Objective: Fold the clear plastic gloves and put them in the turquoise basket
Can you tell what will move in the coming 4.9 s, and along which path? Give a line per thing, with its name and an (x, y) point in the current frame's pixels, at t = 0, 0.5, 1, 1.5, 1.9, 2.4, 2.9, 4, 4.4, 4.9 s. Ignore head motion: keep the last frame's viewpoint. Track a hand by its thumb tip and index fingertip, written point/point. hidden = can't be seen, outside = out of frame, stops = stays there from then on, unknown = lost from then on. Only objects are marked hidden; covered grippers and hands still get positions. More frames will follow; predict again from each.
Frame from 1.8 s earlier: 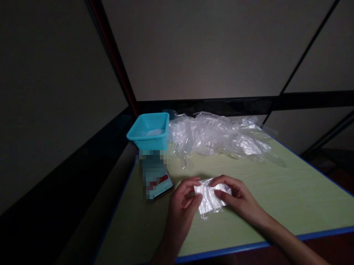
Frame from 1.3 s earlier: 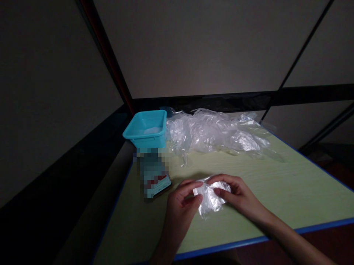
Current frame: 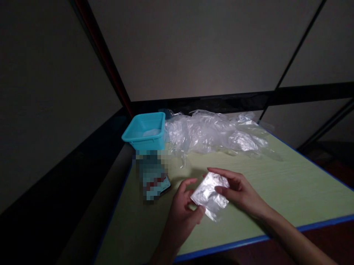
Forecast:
folded clear plastic glove: (210, 194) (200, 185) (204, 188) (202, 197) (202, 199) (198, 166) (167, 117) (143, 135) (146, 136) (146, 135)
left hand: (205, 207)/(197, 182) (207, 201)/(192, 176) (199, 191)/(181, 172) (191, 185)/(177, 174) (187, 183)/(176, 174) (162, 156)/(161, 141) (154, 157)/(156, 141) (155, 163)/(158, 145) stops
right hand: (214, 190)/(207, 170) (213, 198)/(208, 169) (210, 197)/(203, 183) (210, 204)/(201, 190) (209, 204)/(202, 188) (204, 168)/(198, 160) (172, 122)/(168, 118) (147, 132)/(146, 132) (141, 129)/(141, 127) (151, 130)/(149, 127)

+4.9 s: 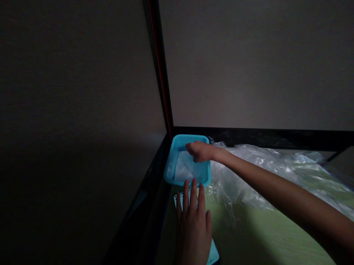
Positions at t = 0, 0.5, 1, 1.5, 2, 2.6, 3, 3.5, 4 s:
left hand: (199, 210)/(204, 185) (200, 209)/(204, 185) (201, 209)/(204, 186) (202, 210)/(205, 186) (202, 210)/(204, 186) (201, 210)/(205, 185) (201, 210)/(205, 185) (201, 203)/(204, 181) (211, 203)/(213, 183)
right hand: (193, 160)/(190, 156) (179, 168)/(178, 162) (181, 174)/(181, 170) (182, 178)/(180, 175) (184, 175)/(182, 170) unknown

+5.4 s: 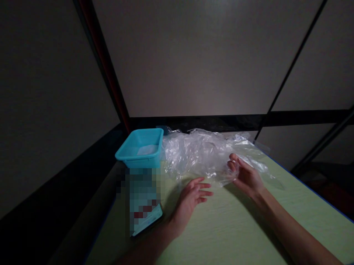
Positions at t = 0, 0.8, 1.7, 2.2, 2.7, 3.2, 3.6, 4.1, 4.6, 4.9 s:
clear plastic glove: (220, 171) (219, 224) (228, 240) (227, 242) (228, 243) (236, 228) (234, 231) (232, 229) (234, 241) (237, 243)
left hand: (201, 185)/(205, 180) (211, 195)/(207, 190) (217, 207)/(220, 195) (220, 209)/(217, 203) (219, 209)/(214, 207) (216, 204)/(211, 204) (198, 203)/(201, 192) (222, 228)/(225, 219) (226, 240)/(226, 233) (234, 254)/(227, 214)
right hand: (237, 159)/(233, 161) (213, 178)/(207, 183) (217, 187)/(207, 180) (222, 198)/(207, 178) (222, 200)/(208, 182) (229, 179)/(223, 164) (232, 182)/(224, 169) (225, 176)/(220, 178) (225, 176)/(220, 178) (219, 180)/(210, 177)

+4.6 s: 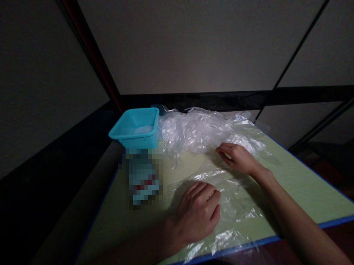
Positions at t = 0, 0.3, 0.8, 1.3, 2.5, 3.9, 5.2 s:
clear plastic glove: (227, 208) (229, 210) (230, 210) (232, 212) (224, 211) (231, 201) (221, 197)
left hand: (219, 207)/(220, 202) (225, 218)/(222, 187) (225, 220)/(223, 188) (228, 204)/(221, 172) (193, 215)/(181, 183) (246, 206)/(225, 165) (218, 212)/(212, 182)
right hand: (221, 154)/(216, 156) (215, 158)/(207, 155) (222, 177)/(211, 158) (222, 176)/(211, 157) (223, 173)/(214, 155) unknown

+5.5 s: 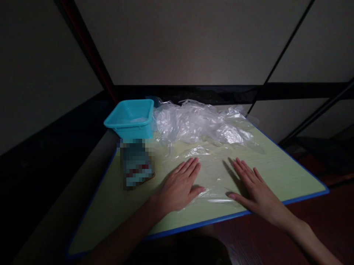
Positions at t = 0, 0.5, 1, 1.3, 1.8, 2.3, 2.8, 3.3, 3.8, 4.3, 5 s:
clear plastic glove: (210, 179) (210, 180) (209, 176) (208, 176) (206, 179) (211, 188) (209, 187) (210, 186) (212, 187) stops
left hand: (206, 190)/(202, 166) (196, 190)/(196, 165) (237, 191)/(231, 165) (223, 194)/(218, 168) (198, 201)/(199, 172) (197, 213)/(205, 180) (187, 217)/(195, 180) (238, 196)/(230, 165) (237, 199)/(231, 171) (215, 207)/(215, 177) (218, 216)/(219, 183)
right hand: (230, 193)/(233, 162) (232, 193)/(237, 163) (233, 193)/(237, 163) (233, 194)/(237, 164) (243, 187)/(243, 162) (225, 176)/(221, 156) (225, 176)/(222, 156) (236, 171)/(234, 151) (232, 178)/(228, 158) (238, 171)/(232, 152) (210, 160)/(203, 147)

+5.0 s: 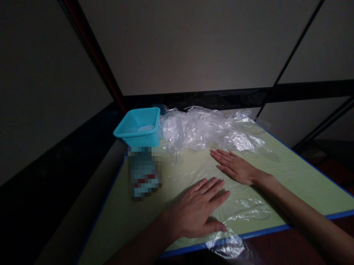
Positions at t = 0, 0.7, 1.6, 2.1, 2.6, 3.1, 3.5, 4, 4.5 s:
clear plastic glove: (224, 200) (223, 203) (217, 201) (214, 199) (213, 199) (208, 197) (208, 198) (208, 197) (209, 194)
left hand: (230, 233)/(230, 194) (220, 189)/(218, 168) (181, 204)/(186, 181) (184, 222)/(195, 211) (186, 239)/(198, 214) (183, 230)/(199, 208) (182, 240)/(193, 207) (194, 244)/(198, 208) outside/(221, 208)
right hand: (219, 168)/(211, 153) (219, 168)/(210, 155) (232, 170)/(220, 160) (250, 254)/(241, 251) (244, 253)/(225, 244) (237, 224)/(227, 195) (224, 259)/(214, 205) outside/(219, 201) (227, 257)/(216, 200)

